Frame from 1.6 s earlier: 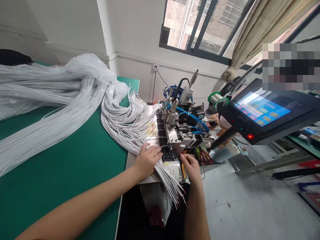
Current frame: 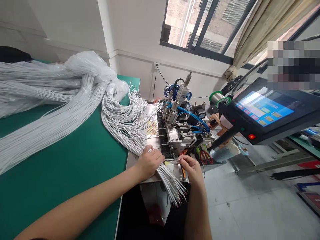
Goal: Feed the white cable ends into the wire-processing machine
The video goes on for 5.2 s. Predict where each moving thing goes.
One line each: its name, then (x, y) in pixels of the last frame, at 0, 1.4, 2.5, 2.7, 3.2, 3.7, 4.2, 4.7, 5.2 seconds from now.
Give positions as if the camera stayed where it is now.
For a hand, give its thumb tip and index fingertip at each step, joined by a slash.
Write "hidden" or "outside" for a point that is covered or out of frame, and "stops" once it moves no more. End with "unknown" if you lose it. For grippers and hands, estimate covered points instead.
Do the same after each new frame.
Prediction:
white cable: (171, 159) (169, 155) (164, 145) stops
white cable: hidden hidden (175, 162) (175, 161) (174, 162) (173, 162) (173, 164) (174, 160) (170, 155)
left hand: (161, 158)/(163, 160) (158, 158)/(164, 157) (160, 162)/(170, 159) (162, 163)/(167, 162) (160, 162)/(163, 163) (160, 163)/(164, 162) (162, 166)/(164, 165) (158, 163)/(169, 158) (157, 159)/(165, 156)
right hand: (180, 159)/(178, 160) (183, 156)/(183, 163) (183, 163)/(182, 161) (187, 160)/(186, 160) (183, 161)/(182, 162) (183, 159)/(183, 162) (185, 158)/(184, 161) (183, 156)/(182, 159) (176, 153)/(178, 158)

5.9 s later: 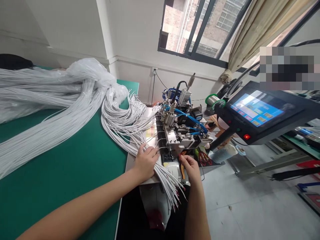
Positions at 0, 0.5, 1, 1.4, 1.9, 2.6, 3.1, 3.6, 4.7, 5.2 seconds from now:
white cable: hidden (166, 168) (167, 159) (167, 162) (169, 156) (167, 156) (161, 146) stops
white cable: hidden hidden hidden hidden hidden hidden hidden (175, 177) (173, 162) (172, 162)
left hand: (155, 161)/(161, 156) (156, 159)/(164, 160) (159, 158)/(161, 160) (158, 160)/(162, 161) (157, 158)/(165, 157) (154, 161)/(163, 158) (153, 160)/(164, 159) (161, 163)/(166, 163) (161, 163)/(160, 167) (162, 163)/(158, 166)
right hand: (181, 157)/(181, 163) (170, 170)/(170, 172) (175, 158)/(175, 162) (173, 158)/(173, 161) (175, 154)/(176, 159) (179, 157)/(179, 162) (185, 170)/(183, 174) (184, 183)/(184, 187) (184, 160)/(181, 160) (184, 160)/(180, 160)

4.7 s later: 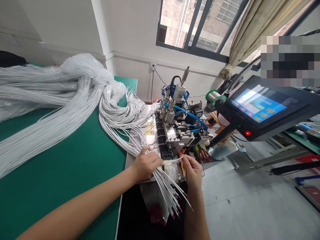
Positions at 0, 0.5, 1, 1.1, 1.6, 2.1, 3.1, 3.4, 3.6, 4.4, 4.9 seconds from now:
white cable: (173, 161) (172, 160) (172, 158) (172, 158) (172, 159) (167, 153) (161, 144) stops
white cable: hidden hidden hidden hidden hidden hidden hidden (172, 171) (174, 162) (170, 159) (169, 155)
left hand: (161, 161)/(160, 165) (162, 161)/(158, 164) (160, 160)/(165, 158) (161, 160)/(165, 158) (157, 158)/(165, 158) (157, 157)/(164, 154) (156, 157)/(163, 157) (158, 158)/(166, 159) (160, 159)/(169, 159) (158, 160)/(161, 162) (156, 159)/(164, 156)
right hand: (184, 158)/(181, 157) (184, 158)/(180, 158) (182, 157)/(179, 157) (183, 157)/(179, 156) (181, 157)/(178, 159) (175, 153)/(176, 157) (181, 165)/(180, 169) (181, 177)/(182, 180) (183, 162)/(182, 162) (180, 155)/(177, 154) (176, 154)/(176, 155)

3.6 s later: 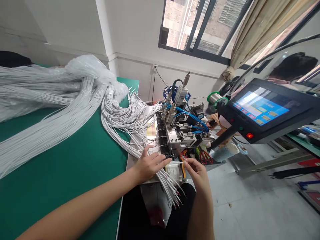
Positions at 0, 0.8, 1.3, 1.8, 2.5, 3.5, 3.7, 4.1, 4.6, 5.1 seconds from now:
white cable: (175, 163) (171, 161) (170, 156) (168, 154) (168, 155) (162, 145) stops
white cable: hidden hidden hidden hidden hidden hidden (168, 169) (175, 170) (176, 164) (173, 161)
left hand: (161, 161)/(170, 160) (159, 161)/(162, 163) (158, 160)/(165, 157) (156, 159)/(163, 156) (156, 162)/(163, 157) (164, 164)/(172, 163) (165, 164)/(168, 163) (166, 166)/(166, 164) (164, 166)/(168, 162) (160, 161)/(160, 164)
right hand: (184, 163)/(184, 164) (181, 157)/(178, 155) (177, 155)/(177, 157) (176, 153)/(178, 159) (176, 154)/(177, 159) (175, 172)/(174, 172) (171, 171)/(168, 172) (189, 182)/(185, 173) (189, 167)/(186, 164) (185, 158)/(181, 155)

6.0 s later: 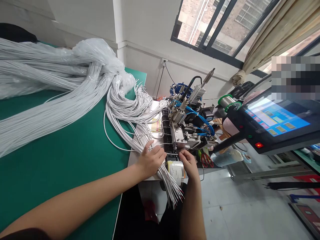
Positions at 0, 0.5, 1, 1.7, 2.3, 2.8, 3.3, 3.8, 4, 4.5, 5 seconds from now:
white cable: (172, 154) (172, 155) (168, 144) (168, 144) (168, 144) (168, 144) (168, 144) hidden hidden hidden hidden
white cable: hidden hidden hidden (173, 159) (172, 160) (174, 156) (173, 155) (174, 155) (172, 154) (168, 144) (168, 144)
left hand: (162, 155)/(165, 156) (161, 156)/(166, 156) (161, 157)/(167, 156) (165, 157)/(172, 152) (165, 157)/(168, 157) (164, 156)/(170, 156) (161, 157)/(168, 154) (160, 157)/(168, 154) (159, 157)/(167, 154) (166, 160)/(175, 158) (166, 160)/(174, 157)
right hand: (179, 153)/(181, 159) (179, 154)/(180, 159) (188, 161)/(186, 167) (177, 162)/(175, 161) (178, 159)/(176, 159) (181, 155)/(180, 158) (180, 154)/(181, 159) (180, 154)/(180, 160) (183, 155)/(183, 162) (185, 169)/(183, 171) (181, 168)/(178, 168)

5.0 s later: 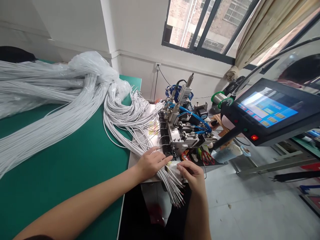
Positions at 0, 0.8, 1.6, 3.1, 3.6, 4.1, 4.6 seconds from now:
white cable: (173, 167) (174, 159) (173, 156) (165, 145) stops
left hand: (165, 160)/(172, 157) (165, 160)/(169, 157) (163, 158)/(168, 157) (163, 158)/(169, 158) (165, 159)/(170, 154) (165, 160)/(165, 161) (162, 158)/(168, 158)
right hand: (179, 167)/(177, 167) (181, 159)/(179, 157) (180, 156)/(180, 158) (181, 166)/(180, 168) (175, 165)/(174, 165) (183, 156)/(180, 156) (181, 157)/(180, 158)

